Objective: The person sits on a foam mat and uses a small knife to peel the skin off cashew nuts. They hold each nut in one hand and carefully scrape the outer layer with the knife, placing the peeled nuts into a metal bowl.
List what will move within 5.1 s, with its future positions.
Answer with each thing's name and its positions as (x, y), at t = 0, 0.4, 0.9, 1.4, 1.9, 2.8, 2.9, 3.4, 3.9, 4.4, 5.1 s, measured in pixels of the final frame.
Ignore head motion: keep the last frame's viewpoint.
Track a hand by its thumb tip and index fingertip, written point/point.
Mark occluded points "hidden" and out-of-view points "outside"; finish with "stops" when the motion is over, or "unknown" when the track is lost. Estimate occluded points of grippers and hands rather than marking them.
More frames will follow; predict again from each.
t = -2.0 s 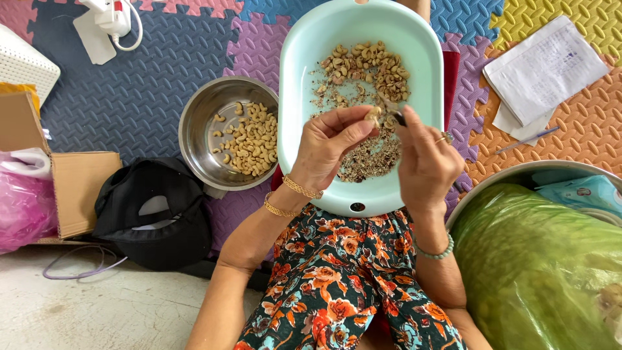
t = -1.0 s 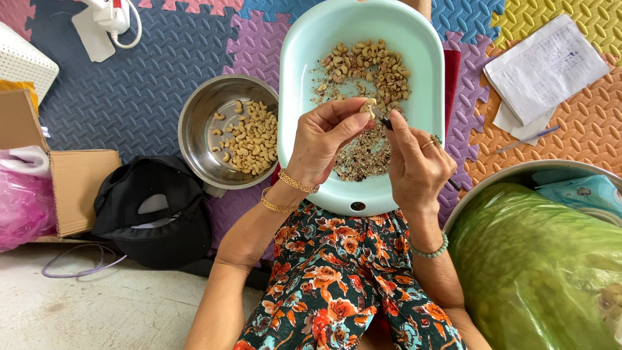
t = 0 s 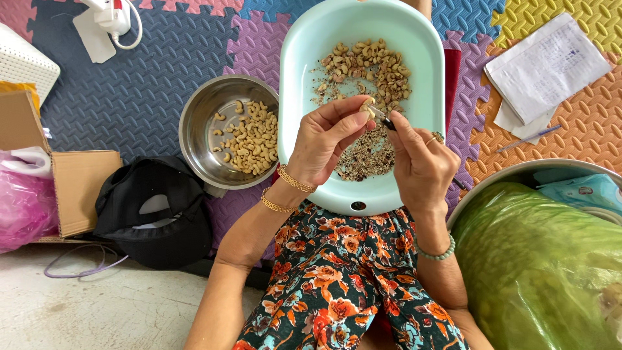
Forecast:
cashew nut: (368, 107) (374, 116) (369, 109) (369, 110) (369, 116) (365, 115) (364, 115) (369, 119) (366, 120) (361, 115) (368, 116)
left hand: (365, 115)/(366, 97) (369, 124)/(371, 106) (367, 118)/(367, 99) (363, 118)/(366, 100) (361, 119)/(367, 106) (357, 119)/(363, 105) (356, 117)/(362, 104) (360, 122)/(366, 107) (356, 123)/(363, 109) (352, 119)/(358, 105) (362, 126)/(366, 103)
right hand: (396, 130)/(393, 112) (399, 125)/(397, 106) (394, 133)/(392, 117) (398, 129)/(394, 114) (393, 135)/(390, 121) (395, 131)/(391, 116) (393, 129)/(389, 114) (393, 137)/(387, 123) (396, 136)/(391, 121) (391, 129)/(385, 113) (395, 141)/(388, 126)

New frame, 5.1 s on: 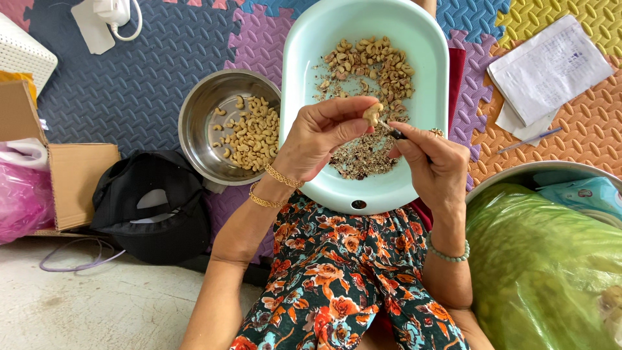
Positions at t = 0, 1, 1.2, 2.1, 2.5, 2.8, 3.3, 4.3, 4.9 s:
small black-handled knife: (396, 133) (394, 132) (392, 131) (394, 124) (387, 126) (385, 121) (385, 120) (391, 129) (389, 126)
right hand: (400, 139)/(393, 124) (400, 138)/(396, 122) (400, 138)/(395, 122) (399, 132)/(396, 114) (391, 133)/(388, 118) (390, 129)/(386, 116) (389, 127)/(385, 113) (397, 136)/(394, 120) (396, 135)/(394, 118)

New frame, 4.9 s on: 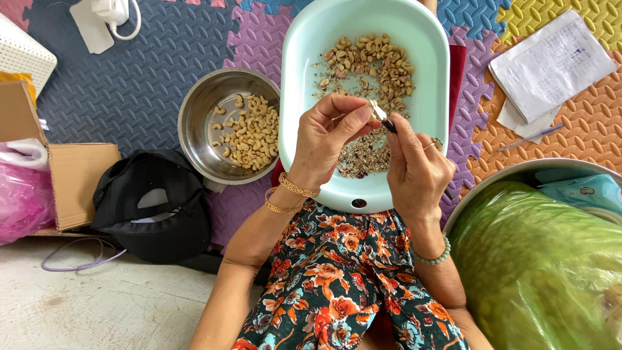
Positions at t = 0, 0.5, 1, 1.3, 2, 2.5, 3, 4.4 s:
small black-handled knife: (389, 124) (397, 126) (393, 128) (393, 128) (401, 123) (395, 127) (388, 138) (385, 144)
left hand: (367, 110)/(367, 104) (365, 108)/(370, 96) (363, 111)/(370, 101) (363, 112)/(368, 103) (365, 116)/(370, 102) (366, 115)/(373, 96) (362, 117)/(370, 101) (355, 120)/(366, 102)
right hand: (395, 134)/(394, 116) (400, 133)/(396, 117) (401, 135)/(399, 118) (401, 135)/(401, 120) (405, 134)/(395, 122) (397, 134)/(390, 117) (390, 143)/(383, 127) (390, 150)/(383, 134)

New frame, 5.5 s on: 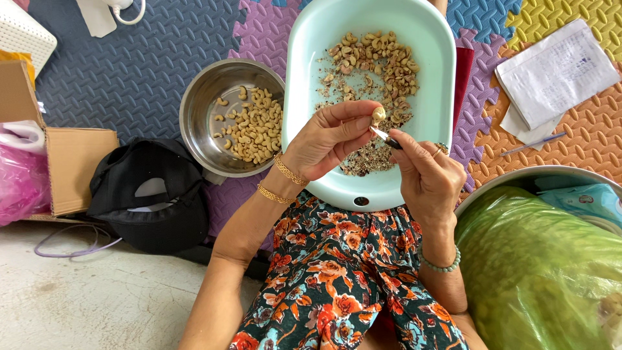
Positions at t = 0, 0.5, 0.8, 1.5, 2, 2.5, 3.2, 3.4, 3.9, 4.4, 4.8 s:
small black-handled knife: (393, 143) (399, 143) (397, 141) (396, 139) (397, 132) (421, 132) (420, 147) (421, 145) (427, 150) (443, 148) (416, 129)
cashew nut: (378, 116) (377, 116) (381, 114) (379, 112) (379, 109) (383, 107) (390, 136) (391, 139) (387, 135) (401, 124) (383, 108)
left hand: (364, 121)/(373, 105) (363, 122)/(372, 106) (367, 118)/(374, 103) (367, 115)/(370, 100) (368, 112)/(370, 99) (370, 112)/(376, 95) (386, 139)/(398, 119) (384, 148)/(393, 127) (383, 145)/(391, 125) (395, 144)/(404, 121) (376, 125)/(379, 102)
right hand: (399, 148)/(394, 132) (401, 147)/(394, 131) (402, 147)/(397, 131) (401, 144)/(397, 130) (406, 137)/(403, 121) (401, 129)/(408, 112) (397, 139)/(398, 131) (395, 142)/(394, 133) (396, 141)/(395, 127) (409, 132)/(411, 125) (419, 136)/(405, 120)

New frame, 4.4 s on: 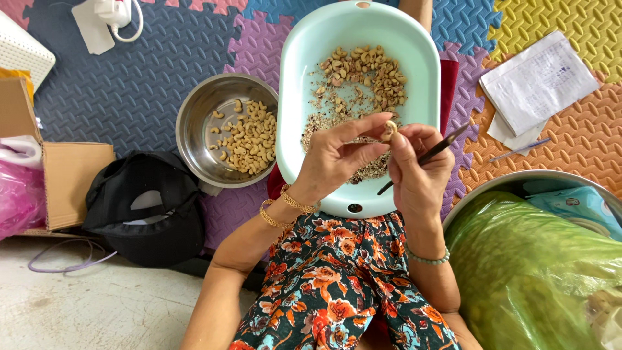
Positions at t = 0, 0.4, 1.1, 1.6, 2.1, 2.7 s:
small black-handled knife: (431, 153) (404, 135) (393, 142) (391, 141) stops
cashew nut: (390, 130) (372, 116) (383, 117) (381, 116) (376, 119) (369, 121)
left hand: (384, 149)/(392, 127) (366, 132)/(368, 111) (371, 135)/(373, 117) (373, 135)/(372, 112) (370, 138)/(359, 122) (363, 140)/(360, 111)
right hand: (398, 138)/(399, 132) (407, 141)/(394, 127) (397, 148)/(385, 135) stops

